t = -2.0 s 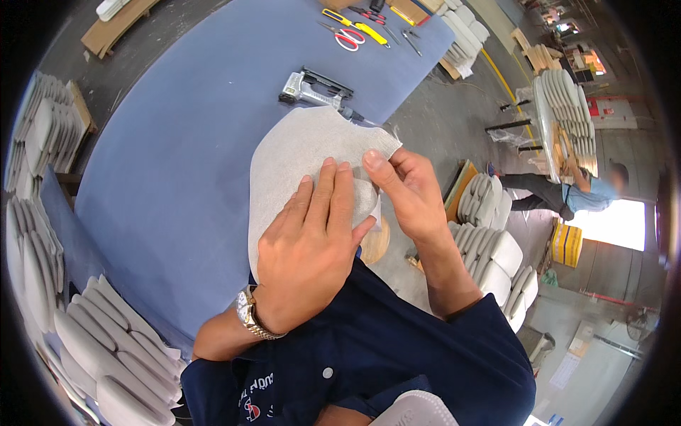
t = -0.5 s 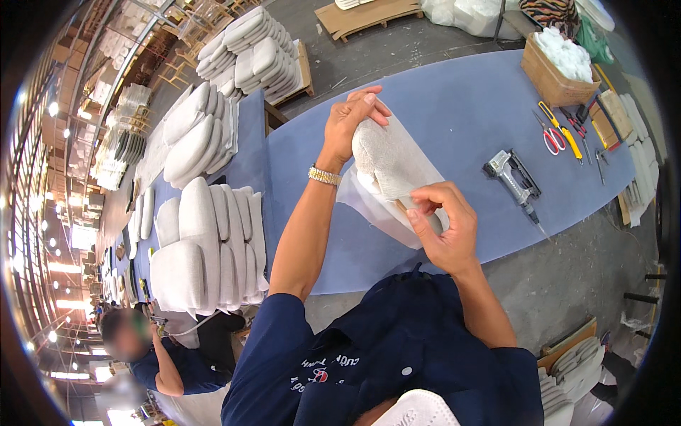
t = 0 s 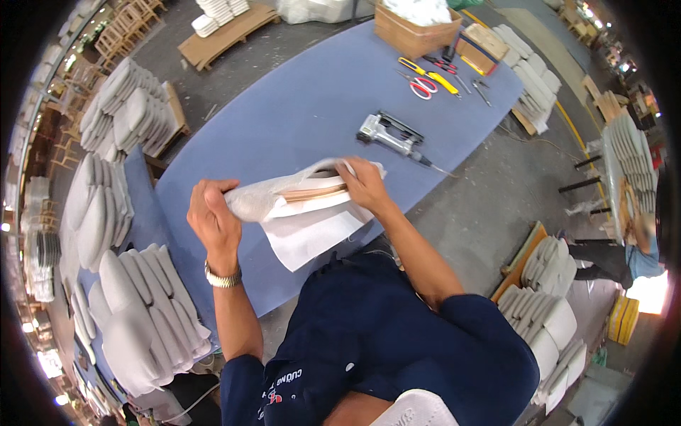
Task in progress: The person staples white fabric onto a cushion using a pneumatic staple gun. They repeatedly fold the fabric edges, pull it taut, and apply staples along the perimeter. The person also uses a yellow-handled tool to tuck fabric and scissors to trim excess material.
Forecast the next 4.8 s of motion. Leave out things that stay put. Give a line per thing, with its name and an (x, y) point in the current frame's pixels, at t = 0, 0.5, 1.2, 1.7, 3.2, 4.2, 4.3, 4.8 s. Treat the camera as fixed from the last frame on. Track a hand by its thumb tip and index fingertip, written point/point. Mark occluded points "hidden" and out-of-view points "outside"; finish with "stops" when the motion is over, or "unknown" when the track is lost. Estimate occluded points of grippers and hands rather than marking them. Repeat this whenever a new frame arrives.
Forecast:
white fabric-covered cushion: (303, 202) (291, 183) (252, 225) (326, 230) (361, 232) (356, 242) (356, 242) (352, 251)
yellow-handled tucking tool: (412, 66) (412, 66) (405, 58) (412, 47) (389, 226) (382, 223) (383, 223) (365, 229)
left hand: (217, 183)/(234, 181) (274, 253)/(266, 249) (281, 295)/(262, 303) (345, 270)/(307, 263) (333, 264)/(344, 264) (334, 267)/(342, 265) (335, 266)/(343, 261) (348, 263)/(331, 255)
right hand: (335, 170)/(334, 166) (271, 172)/(263, 168) (406, 64)/(410, 53) (406, 63)/(406, 44) (400, 215)/(384, 217) (397, 219)/(377, 220) (398, 218)/(378, 222) (376, 223)/(358, 220)

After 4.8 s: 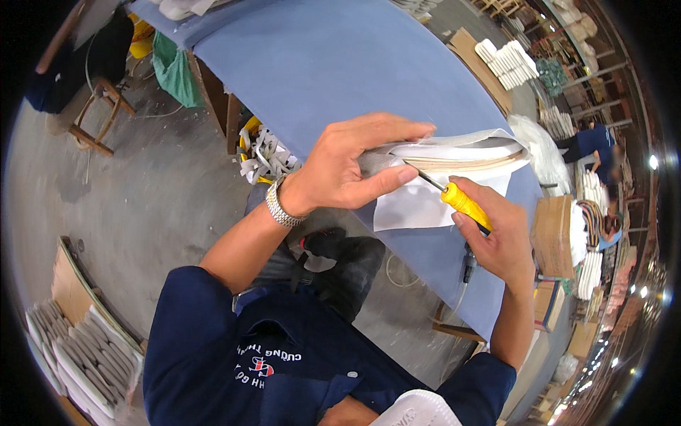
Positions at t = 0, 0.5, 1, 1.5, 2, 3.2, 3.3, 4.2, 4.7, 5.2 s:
white fabric-covered cushion: (445, 170) (435, 176) (437, 183) (439, 182) (439, 163) (435, 179) (435, 176) (422, 130) (427, 150) (423, 129)
yellow-handled tucking tool: (454, 196) (468, 203) (478, 218) (476, 211) (462, 204) (456, 209) (457, 203) (443, 147) (455, 188) (423, 167)
left hand: (414, 169)/(426, 134) (390, 220)/(401, 153) (394, 229)/(403, 168) (390, 224)/(402, 157) (385, 190)/(387, 125) (391, 208)/(399, 151) (392, 206)/(399, 150) (380, 131)/(387, 100) (386, 165)/(391, 125) (372, 146)/(382, 112)
right hand: (454, 215)/(456, 184) (467, 222)/(472, 193) (474, 237)/(480, 205) (474, 230)/(480, 200) (459, 220)/(468, 195) (452, 226)/(459, 191) (455, 224)/(461, 188) (443, 167)/(450, 139) (455, 206)/(455, 191) (412, 170)/(426, 145)

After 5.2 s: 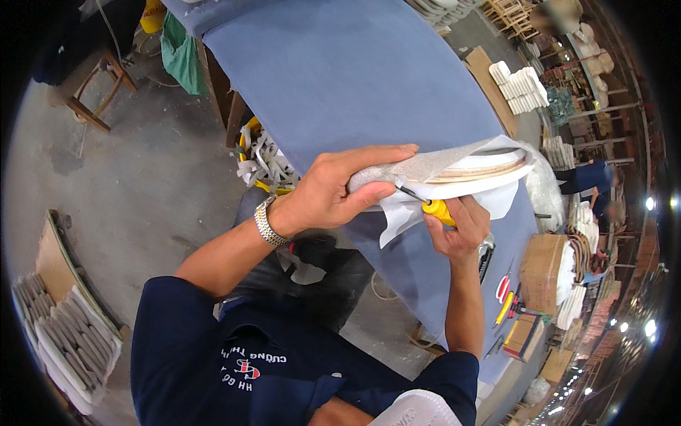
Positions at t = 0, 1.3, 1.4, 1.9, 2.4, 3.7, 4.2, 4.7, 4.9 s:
white fabric-covered cushion: (445, 178) (452, 220) (452, 217) (444, 198) (441, 207) hidden hidden hidden (600, 170)
yellow-handled tucking tool: (433, 208) (455, 260) (448, 252) (447, 231) (523, 249) (489, 300) stops
left hand: (389, 189)/(404, 150) (389, 245)/(425, 194) (389, 241)/(425, 189) (392, 235)/(413, 167) (397, 243)/(417, 184) unknown
right hand: (422, 210)/(440, 187) (443, 274)/(457, 249) (439, 265)/(453, 241) (434, 237)/(450, 215) (508, 255)/(519, 252) outside outside (537, 415)/(543, 401) outside/(586, 419)

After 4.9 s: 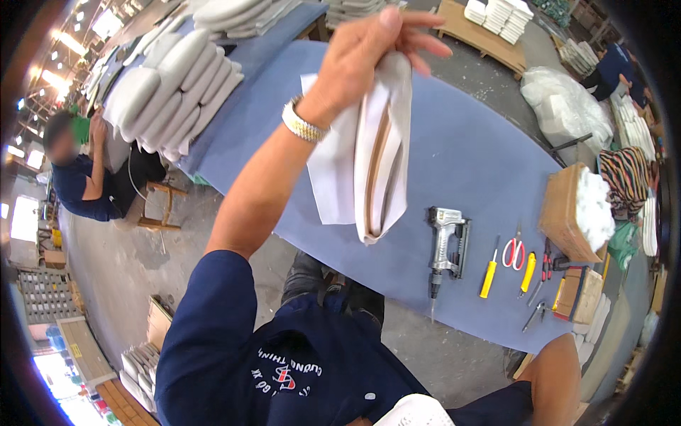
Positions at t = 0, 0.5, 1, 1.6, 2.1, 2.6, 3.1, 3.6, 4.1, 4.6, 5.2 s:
white fabric-covered cushion: (369, 154) (364, 164) (372, 130) (402, 144) (404, 184) (403, 173) (391, 167) (411, 177) (425, 164) (420, 159) (425, 148)
left hand: (391, 20)/(435, 25) (375, 20)/(428, 37) (356, 71)/(374, 49) (366, 144)/(354, 163) (423, 140)/(427, 118) (441, 131)/(456, 125) (442, 113)/(442, 111) (454, 131)/(457, 129) (450, 139)/(451, 139) (445, 121)/(444, 132) (453, 119)/(458, 136)

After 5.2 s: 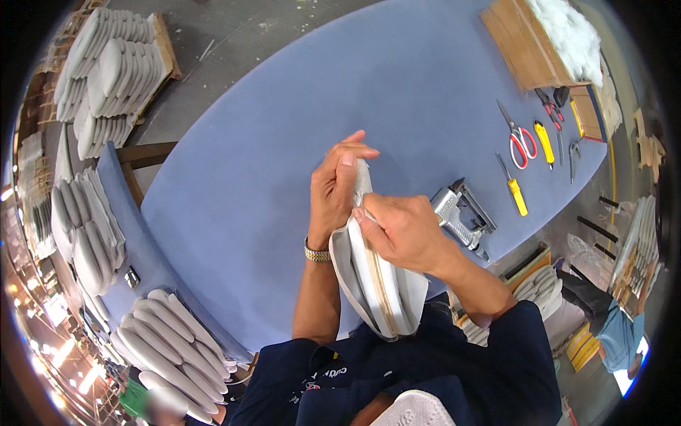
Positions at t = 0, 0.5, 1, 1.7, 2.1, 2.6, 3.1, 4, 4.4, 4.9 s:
white fabric-covered cushion: (372, 256) (369, 259) (352, 252) (360, 246) (357, 244) (342, 239) (337, 238) (334, 239) (365, 245) (314, 423)
silver pneumatic staple gun: (462, 216) (462, 216) (453, 209) (459, 213) (424, 214) (419, 214) (421, 198) (408, 198) (386, 209) (450, 238)
left hand: (348, 150)/(373, 153) (363, 166)/(370, 152) (343, 194)/(338, 158) (354, 195)/(342, 151) (356, 201)/(347, 151) (352, 198)/(341, 147) (309, 126)/(351, 142) (306, 136)/(343, 156) (300, 130)/(333, 151) outside/(310, 402)
right hand: (357, 216)/(375, 218) (358, 232)/(371, 234) (455, 228)/(465, 207) (437, 233)/(432, 185) (406, 242)/(392, 179) (392, 246)/(369, 174) (387, 230)/(364, 159) (366, 221)/(335, 164) (386, 236)/(347, 186) (447, 214)/(447, 191)

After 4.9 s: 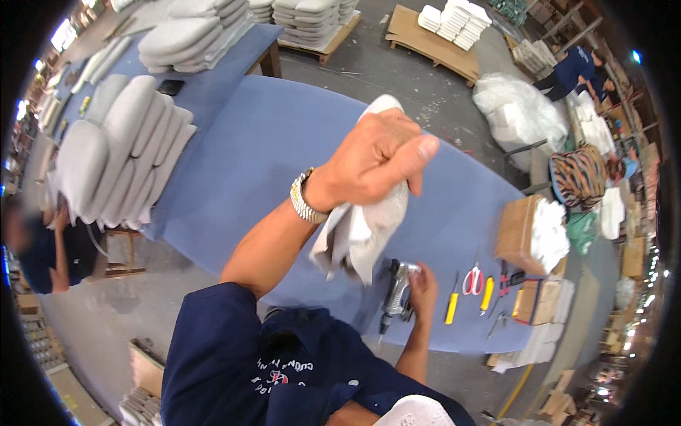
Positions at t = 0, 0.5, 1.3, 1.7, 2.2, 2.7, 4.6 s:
white fabric-covered cushion: (367, 208) (417, 225) (420, 275) (390, 278) (350, 276) (401, 299) (358, 315)
silver pneumatic staple gun: (399, 292) (407, 304) stops
yellow-handled tucking tool: (452, 302) (452, 302) (452, 302) (452, 302) (457, 301) (473, 280) (468, 261)
left hand: (412, 136)/(401, 182) (367, 187)/(406, 175) (411, 297)/(403, 257) (375, 306)/(383, 286) (311, 289)/(301, 261) (414, 315)/(408, 284) (341, 344)/(336, 295)
right hand: (408, 275)/(418, 264) (405, 246)/(443, 200) (443, 261)/(456, 223) (436, 219)/(411, 206) (436, 284)/(451, 278) (461, 278)/(463, 277) (450, 262)/(449, 263)

